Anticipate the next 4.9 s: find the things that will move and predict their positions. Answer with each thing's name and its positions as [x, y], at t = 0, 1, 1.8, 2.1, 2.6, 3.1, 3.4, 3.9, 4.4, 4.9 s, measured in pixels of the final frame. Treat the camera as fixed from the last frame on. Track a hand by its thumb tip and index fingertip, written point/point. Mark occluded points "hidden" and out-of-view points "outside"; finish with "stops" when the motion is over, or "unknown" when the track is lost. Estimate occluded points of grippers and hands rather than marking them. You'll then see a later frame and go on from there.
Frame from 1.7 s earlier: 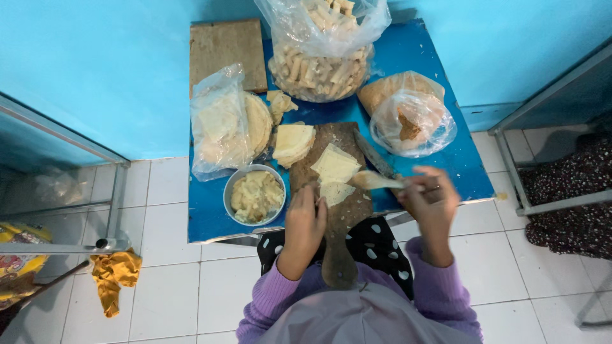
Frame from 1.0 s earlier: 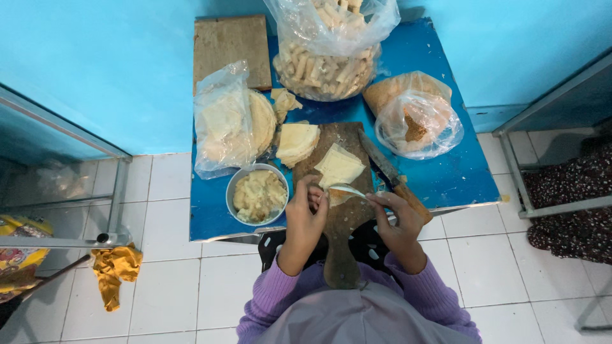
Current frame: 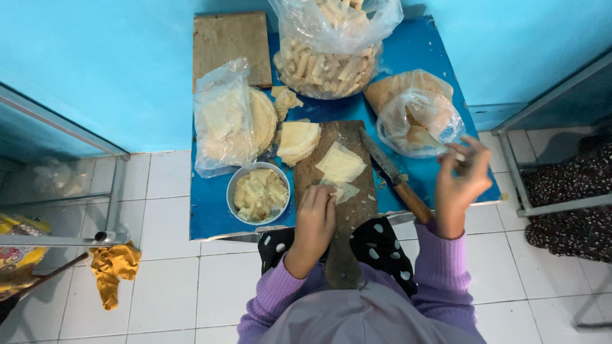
left hand: [332, 199]/[332, 192] [332, 201]/[334, 191] [334, 208]/[333, 194] [333, 205]/[333, 193] [329, 204]/[332, 198] [328, 202]/[330, 197] [329, 201]/[330, 196] [327, 191]/[329, 186] [325, 188]/[325, 179] [340, 192]/[328, 166]
right hand: [452, 148]/[465, 134] [345, 197]/[352, 169] [344, 200]/[338, 177] [344, 201]/[336, 181] [342, 201]/[337, 178] [341, 201]/[336, 181] [340, 198]/[335, 169] [339, 195]/[333, 172] [337, 189]/[331, 169] [348, 190]/[348, 158]

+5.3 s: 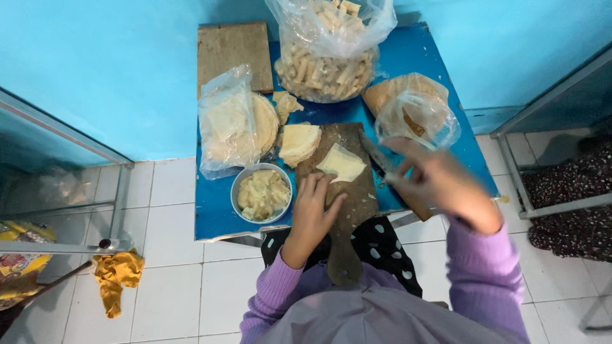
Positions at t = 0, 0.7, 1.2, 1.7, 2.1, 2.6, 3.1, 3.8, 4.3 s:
translucent plastic spoon: [422, 142] [417, 139] [414, 134] [429, 141] [433, 148] [357, 197] [350, 207] [414, 137] [414, 137]
thin pastry wrapper: [341, 163] [341, 163] [343, 190] [341, 200] stops
left hand: [342, 196]/[334, 174] [330, 181]/[324, 177] [326, 192]/[323, 188] [327, 208]/[324, 199] [327, 208]/[324, 196] [326, 205]/[319, 194] [324, 203]/[317, 191] [333, 206]/[328, 188] [335, 212]/[315, 183]
right hand: [397, 184]/[389, 143] [421, 143]/[423, 130] [415, 136]/[421, 125] [448, 141]/[465, 131] [459, 154]/[471, 148] [383, 203]/[391, 191] [375, 226]/[370, 222] [358, 208]/[367, 179] [357, 205]/[366, 176]

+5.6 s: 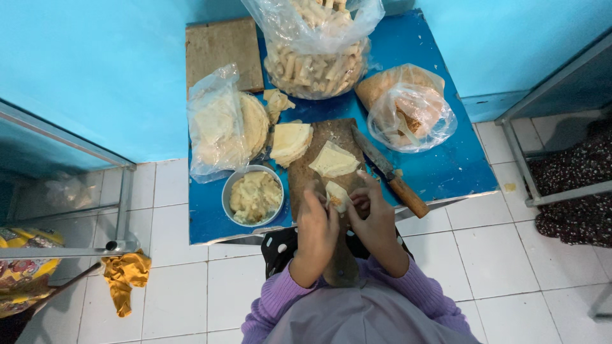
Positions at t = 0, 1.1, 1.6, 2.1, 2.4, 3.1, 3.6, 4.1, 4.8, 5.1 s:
thin pastry wrapper: [337, 197] [333, 193] [335, 195] [334, 194] [336, 195] [335, 191] [335, 192] [336, 187] [331, 182] [365, 178]
left hand: [332, 204]/[315, 182] [330, 215]/[333, 205] [330, 213]/[333, 197] [330, 216]/[334, 199] [337, 216]/[335, 202] [331, 203]/[333, 198] [331, 206]/[332, 201] [330, 193]/[332, 191] [333, 190]/[324, 172] [343, 196]/[331, 175]
right hand: [347, 202]/[362, 172] [339, 205]/[345, 182] [348, 213]/[348, 183] [348, 215]/[349, 187] [346, 208]/[345, 188] [343, 199]/[346, 173] [343, 200]/[341, 171] [343, 198]/[338, 171] [339, 189]/[341, 156] [369, 184]/[362, 142]

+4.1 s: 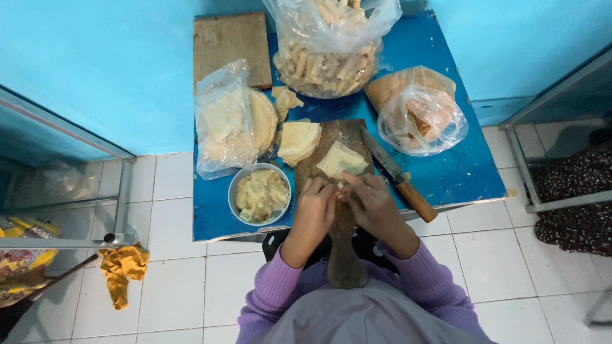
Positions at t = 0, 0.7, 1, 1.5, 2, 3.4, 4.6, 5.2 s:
translucent plastic spoon: [418, 136] [418, 136] [418, 136] [418, 136] [425, 123] [436, 132] [353, 194] [412, 160]
thin pastry wrapper: [340, 188] [335, 183] [370, 180] hidden hidden hidden hidden hidden
thin pastry wrapper: [341, 161] [341, 161] [341, 161] [344, 157] [343, 156] [348, 187] [342, 194] [343, 194]
left hand: [334, 194]/[336, 191] [337, 190]/[330, 172] [347, 197]/[336, 176] [339, 172]/[326, 161] [336, 165]/[323, 159] [333, 182]/[327, 168] [325, 190]/[307, 166] [318, 193]/[316, 174]
right hand: [347, 199]/[343, 172] [343, 190]/[347, 157] [374, 186]/[368, 144] [426, 75]/[432, 54] [428, 119]/[433, 103] [455, 129]/[475, 114] [376, 208]/[378, 204] [429, 175]/[446, 166]

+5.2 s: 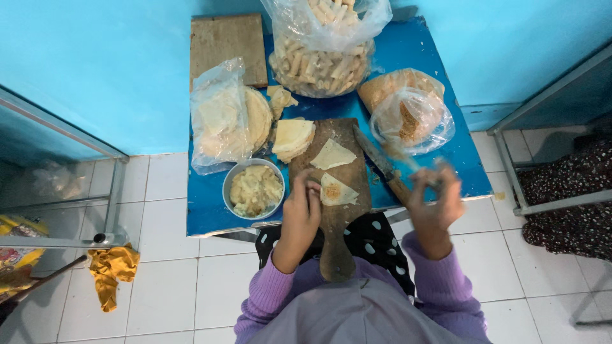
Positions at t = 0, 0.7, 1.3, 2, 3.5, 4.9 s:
translucent plastic spoon: [404, 158] [410, 144] stops
left hand: [312, 191]/[310, 172] [325, 197]/[327, 185] [329, 200]/[332, 191] [331, 207]/[331, 197] [327, 190]/[329, 184] [340, 186]/[327, 159]
right hand: [420, 173]/[436, 164] [354, 196]/[361, 171] [345, 195]/[352, 166] [344, 205]/[342, 188] [339, 187]/[334, 154] [346, 183]/[343, 150]

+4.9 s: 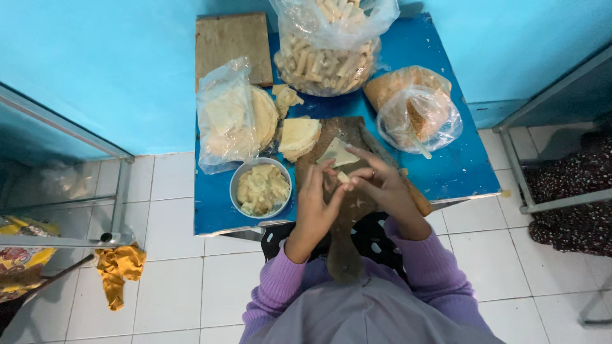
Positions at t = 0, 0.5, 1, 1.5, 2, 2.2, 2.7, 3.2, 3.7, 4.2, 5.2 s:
translucent plastic spoon: [419, 144] [419, 144] [419, 144] [423, 134] [430, 131] [430, 134] [403, 167] [346, 184] [349, 179] [435, 132] [426, 142]
thin pastry wrapper: [343, 178] outside hidden hidden hidden hidden hidden hidden hidden hidden hidden
thin pastry wrapper: [338, 153] [338, 153] [341, 151] [344, 148] [346, 160] [338, 179] [335, 188] [334, 190] [334, 190] [333, 188] [331, 186]
left hand: [346, 185]/[332, 158] [341, 162]/[328, 149] [330, 158]/[322, 155] [330, 145]/[327, 132] [338, 153]/[332, 142] [325, 179]/[319, 167] [323, 195]/[317, 176] [316, 192]/[308, 167] [320, 193]/[306, 168] [322, 194]/[309, 168] [326, 199]/[327, 188]
right hand: [351, 181]/[348, 149] [418, 58]/outside [420, 137]/[432, 123] [423, 133]/[436, 116] [435, 125]/[443, 109] [448, 125]/[460, 109] [434, 169]/[440, 150] [372, 182]/[375, 167] [376, 179]/[382, 162] [459, 139]/[469, 118] [340, 194]/[344, 166]

